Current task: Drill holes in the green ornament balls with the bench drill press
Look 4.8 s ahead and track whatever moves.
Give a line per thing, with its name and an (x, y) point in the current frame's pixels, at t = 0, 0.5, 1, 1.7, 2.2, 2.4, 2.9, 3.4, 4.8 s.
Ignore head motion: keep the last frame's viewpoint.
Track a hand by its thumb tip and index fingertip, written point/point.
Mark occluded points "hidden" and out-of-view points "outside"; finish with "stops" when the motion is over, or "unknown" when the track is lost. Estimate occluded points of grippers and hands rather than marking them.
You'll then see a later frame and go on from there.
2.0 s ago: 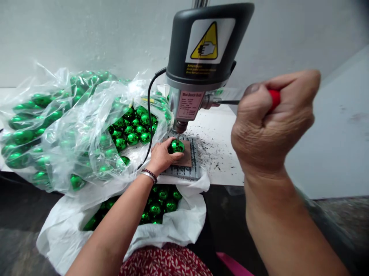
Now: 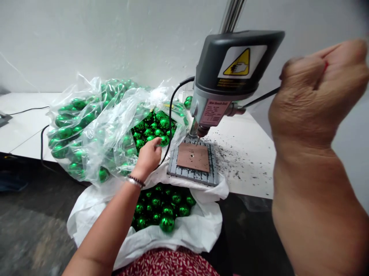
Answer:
green ornament ball: hidden hidden (177, 150) (187, 154) (189, 149) (192, 150) stops
drill press lever with red knob: (314, 73) (321, 69) (321, 70) (325, 71) (327, 69) (328, 69) (324, 76) (310, 104) (279, 137)
left hand: (159, 148)/(164, 141) (168, 147)/(168, 136) (180, 142)/(177, 138) (193, 159)/(189, 149) (196, 152)/(192, 148) (198, 157)/(193, 144) stops
right hand: (303, 61)/(307, 71) (301, 59)/(308, 71) (295, 62)/(308, 71) (290, 62)/(311, 71) (292, 56)/(318, 69) (295, 56)/(322, 67) (290, 67)/(311, 76) (287, 94)/(285, 104) (263, 130)/(263, 132)

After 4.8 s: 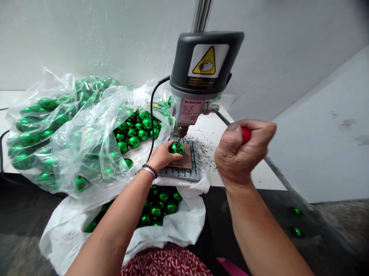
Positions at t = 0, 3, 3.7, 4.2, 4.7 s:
green ornament ball: (177, 150) (146, 213) (165, 216) (154, 223) (157, 220)
drill press lever with red knob: (243, 134) (252, 58) stops
left hand: (182, 157)/(178, 144) (147, 235)/(147, 194) (158, 230)/(159, 226) (156, 234)/(152, 243) (157, 231)/(161, 225)
right hand: (231, 128)/(231, 130) (176, 179)/(179, 158) (167, 227)/(165, 198) (150, 250)/(152, 203) (161, 240)/(158, 208)

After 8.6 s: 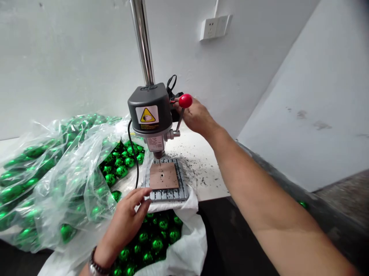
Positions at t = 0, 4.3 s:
right hand: (177, 102)/(175, 101) (184, 180)/(179, 174)

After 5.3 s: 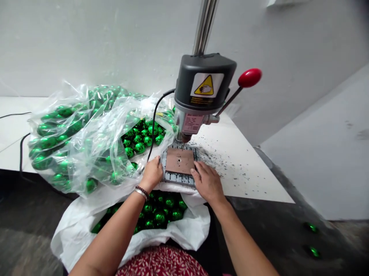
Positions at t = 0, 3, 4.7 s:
green ornament ball: hidden (158, 173) (181, 155)
drill press lever with red knob: (250, 78) (243, 80) (252, 66)
left hand: (160, 164)/(162, 157) (156, 167)/(158, 169) (187, 161)/(183, 151)
right hand: (194, 169)/(193, 161) (242, 63)/(238, 81) (245, 59)/(235, 74)

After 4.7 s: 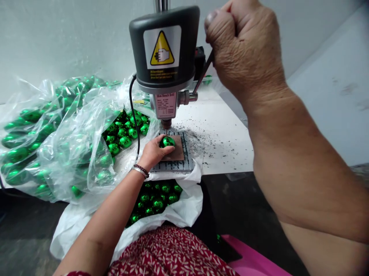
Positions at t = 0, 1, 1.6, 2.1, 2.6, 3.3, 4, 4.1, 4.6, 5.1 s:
green ornament ball: (167, 143) (168, 144) (169, 144) (169, 145) (169, 144) (152, 160) (142, 182) (142, 183) (145, 192) (139, 192)
drill press lever with red knob: (225, 23) (236, 74) (228, 94) (222, 111) (214, 124) (230, 47) (227, 51) (229, 50) stops
left hand: (173, 148)/(169, 139) (174, 149)/(169, 138) (174, 150)/(169, 138) (175, 150)/(170, 139) (174, 150)/(168, 138) (157, 160)/(157, 157) (149, 191)/(143, 170) (149, 193)/(143, 171) (150, 200)/(150, 181) (145, 204)/(138, 172)
right hand: (209, 11)/(204, 37) (219, 65)/(218, 77) (214, 84)/(217, 95) (208, 102)/(213, 105) (203, 120)/(206, 121) (216, 36)/(216, 55) (218, 41)/(211, 53) (218, 43)/(214, 53) stops

